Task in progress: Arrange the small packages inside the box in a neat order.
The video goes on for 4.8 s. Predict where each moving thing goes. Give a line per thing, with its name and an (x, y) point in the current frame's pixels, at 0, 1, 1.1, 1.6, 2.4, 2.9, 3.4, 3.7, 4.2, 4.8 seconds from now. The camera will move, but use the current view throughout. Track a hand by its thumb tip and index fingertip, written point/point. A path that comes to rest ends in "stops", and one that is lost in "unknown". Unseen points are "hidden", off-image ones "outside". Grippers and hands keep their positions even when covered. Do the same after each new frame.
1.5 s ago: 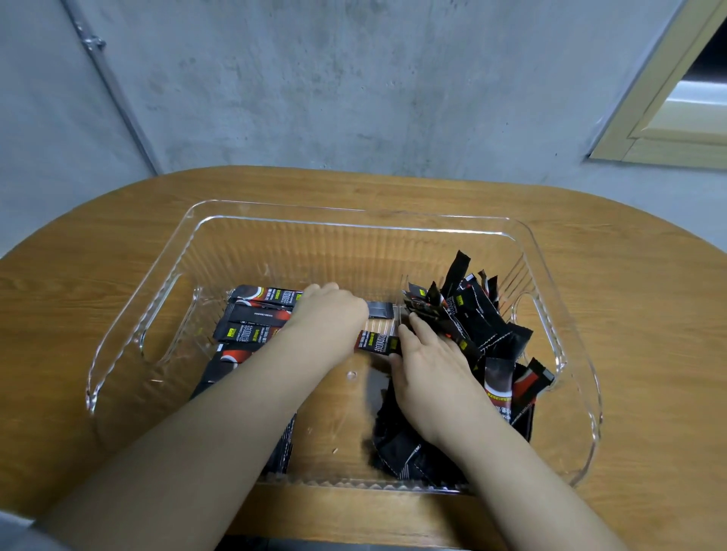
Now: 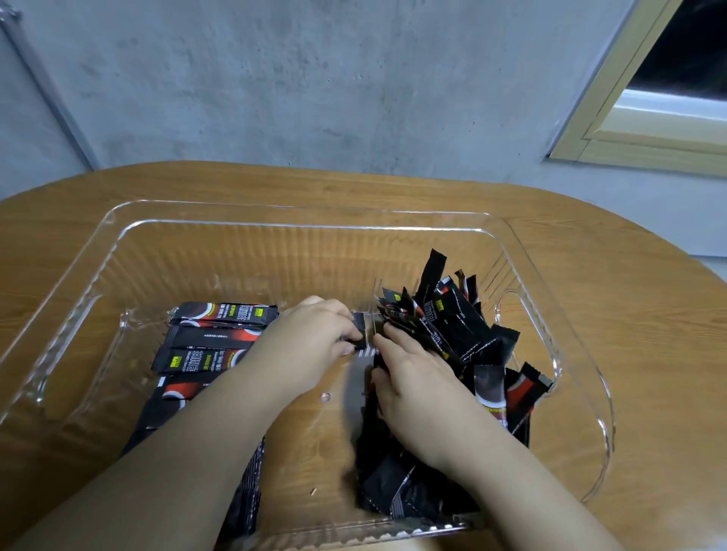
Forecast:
black coffee sachet with yellow label: (353, 328) hidden hidden (313, 407) stops
black and red coffee sachet: hidden (351, 393) (352, 395) (310, 412) (321, 421) (315, 398) (329, 397) (314, 405) stops
black coffee sachet with yellow label: hidden hidden hidden hidden hidden hidden hidden (401, 368) (418, 368) (305, 441)
left hand: (355, 335)/(367, 326) (359, 394)/(361, 398) (352, 394)/(357, 400) (278, 339)/(293, 352) (323, 420)/(315, 399) (326, 394)/(330, 370) (329, 394)/(333, 389) (393, 338)/(419, 312) (386, 311)/(388, 307) (277, 394)/(283, 412)
right hand: (374, 361)/(362, 316) (355, 418)/(356, 334) (355, 418)/(356, 335) (344, 421)/(359, 332) (343, 425)/(357, 334) stops

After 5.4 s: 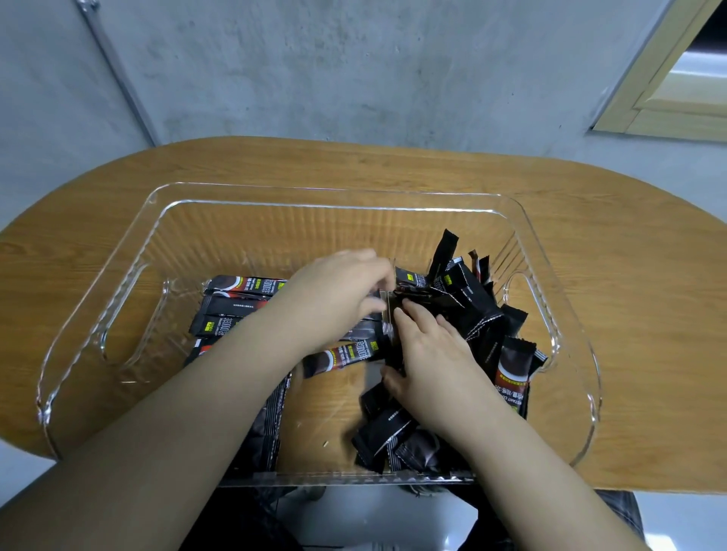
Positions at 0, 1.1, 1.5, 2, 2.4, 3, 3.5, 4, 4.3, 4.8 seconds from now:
black coffee sachet with yellow label: (342, 357) (342, 357) hidden hidden hidden (360, 347) (372, 344) stops
black and red coffee sachet: hidden (339, 355) (338, 335) (356, 352) (363, 359) (372, 363) stops
black coffee sachet with yellow label: hidden (332, 390) (336, 371) stops
bunch of black coffee sachets: (457, 352) (457, 352) (457, 352) (457, 352) (457, 352) (461, 358) (470, 358) (473, 361) (472, 362) (481, 363)
left hand: (390, 300)/(393, 287) (324, 330)/(341, 305) (339, 338)/(329, 315) (365, 355)/(344, 328) (368, 382)/(372, 344) (363, 390)/(385, 346) (356, 403)/(377, 360) (362, 394)/(385, 351) (349, 415)/(370, 369) (353, 407)/(374, 364)
right hand: (376, 356)/(387, 287) (373, 357)/(387, 292) (386, 358)/(385, 300) (386, 358)/(387, 298) (383, 360)/(380, 309) (374, 381)/(359, 380) (391, 407)/(392, 396) (399, 403)/(413, 406) (408, 396)/(404, 389) (411, 412)/(431, 386)

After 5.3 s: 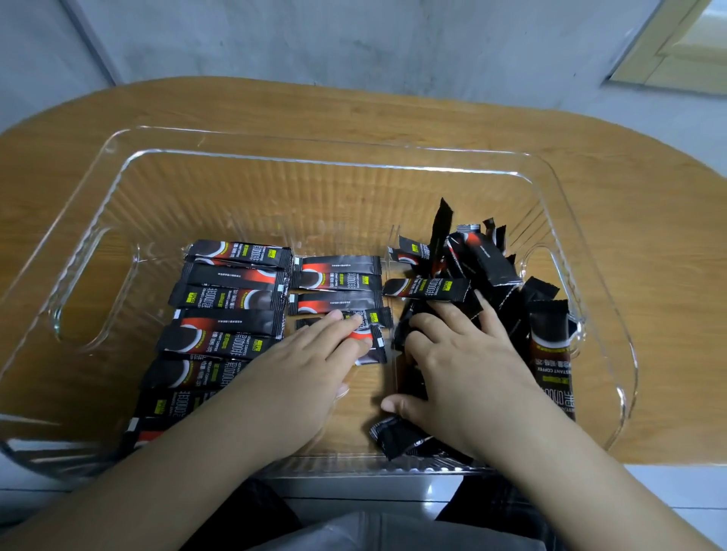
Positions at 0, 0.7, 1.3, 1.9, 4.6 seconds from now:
black and red coffee sachet: (362, 339) (364, 344) (365, 356) (363, 378) (371, 427)
left hand: (352, 364)/(378, 324) (324, 389)/(368, 344) (357, 360)/(353, 365) (362, 400)/(351, 379) (407, 402)/(409, 399)
right hand: (374, 389)/(393, 324) (380, 391)/(397, 326) (378, 391)/(397, 325) (379, 389)/(397, 326) (397, 384)/(407, 330)

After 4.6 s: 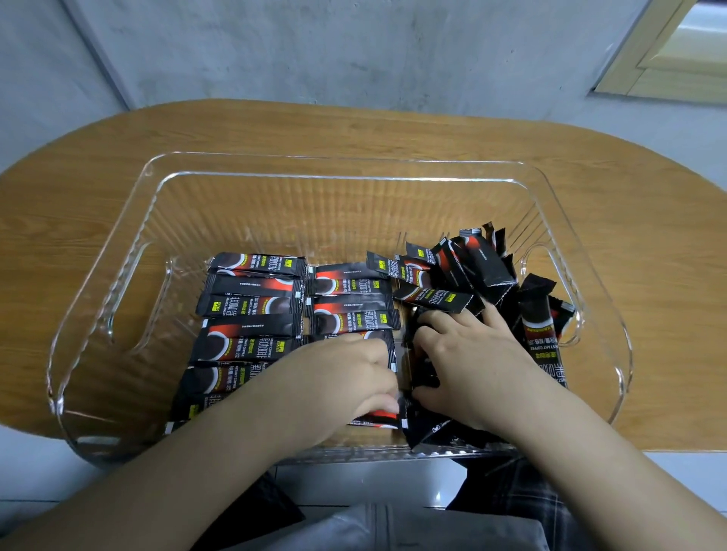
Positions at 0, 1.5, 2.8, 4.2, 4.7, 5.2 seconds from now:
black coffee sachet with yellow label: (354, 322) (354, 322) (369, 325) (340, 327) stops
black and red coffee sachet: (373, 417) (339, 426) (339, 414) (345, 421) (345, 420) (335, 428)
black coffee sachet with yellow label: (358, 369) (358, 369) (358, 369) (355, 396) (355, 389) (351, 388)
left hand: (405, 392)/(408, 391) (348, 440)/(343, 402) (359, 345)/(375, 305) (361, 402)/(378, 375) (347, 397)/(359, 387) (362, 378)/(368, 360)
right hand: (396, 377)/(405, 328) (376, 377)/(393, 333) stops

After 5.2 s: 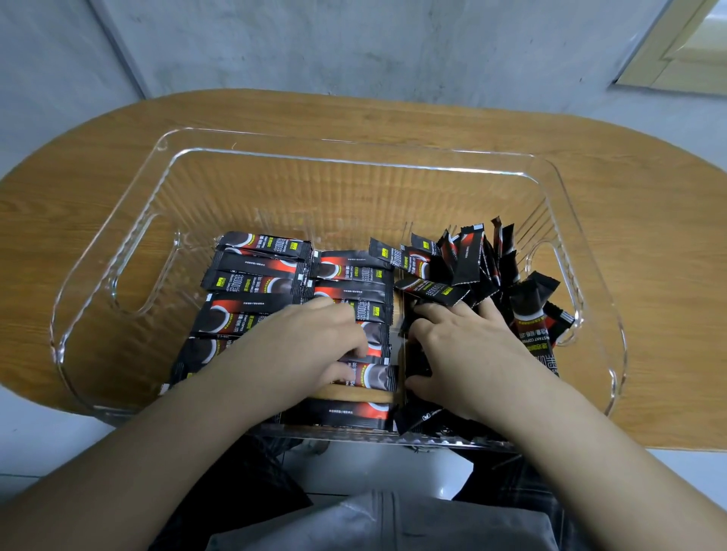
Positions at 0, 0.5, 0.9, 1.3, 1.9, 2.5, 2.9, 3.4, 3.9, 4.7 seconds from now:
black coffee sachet with yellow label: (352, 273) (352, 273) (352, 273) (352, 273) (352, 273) (352, 273) (378, 276) (364, 281) stops
black and red coffee sachet: (352, 290) (352, 290) (352, 290) (352, 290) (352, 290) (373, 293) (364, 297) stops
black coffee sachet with yellow label: (362, 375) (363, 387) (351, 389) stops
black and red coffee sachet: (371, 352) (371, 352) (360, 353) (365, 364) (347, 365) stops
black coffee sachet with yellow label: (373, 333) (373, 333) (373, 333) (374, 334) (350, 342) stops
black coffee sachet with yellow label: (400, 258) (400, 258) (400, 258) (400, 258) (400, 258) (400, 258) (400, 258) (400, 258) (406, 260) (361, 264)
left hand: (373, 365)/(379, 348) (367, 377)/(375, 366) (367, 329)/(380, 311) (371, 349)/(380, 334) (366, 310)/(374, 301) (362, 288)/(374, 275) (360, 279)/(376, 266) (355, 263)/(359, 259) (381, 242)/(387, 219) (336, 234)/(328, 235)

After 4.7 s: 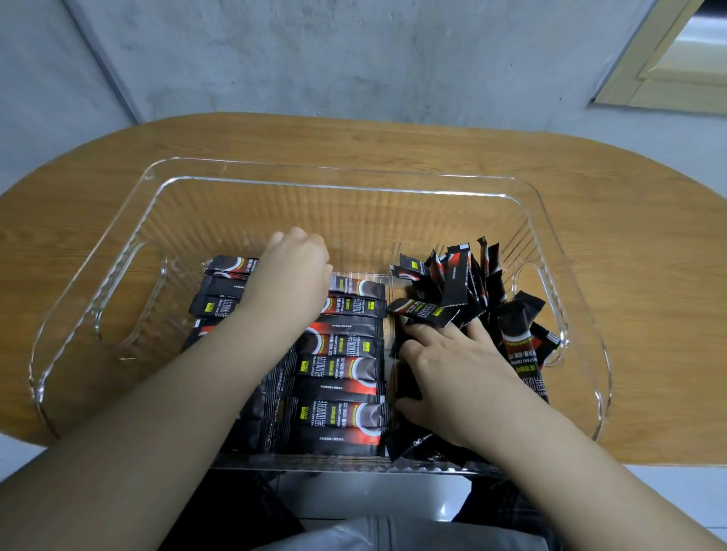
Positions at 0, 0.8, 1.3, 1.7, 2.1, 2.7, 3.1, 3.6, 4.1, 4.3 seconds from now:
black coffee sachet with yellow label: (423, 310) (422, 309) (409, 276) (406, 225) hidden hidden hidden hidden hidden hidden
black coffee sachet with yellow label: hidden hidden (434, 275) (434, 275) (434, 275) (434, 275) (434, 275) (438, 290) (363, 257) (374, 308)
left hand: (325, 256)/(317, 256) (419, 314)/(430, 290) (400, 302)/(408, 277) (407, 263)/(408, 232) (353, 308)/(369, 283) (347, 295)/(347, 279) (348, 299)/(347, 285) (427, 286)/(470, 276) (374, 264)/(365, 260) (382, 310)/(391, 297)

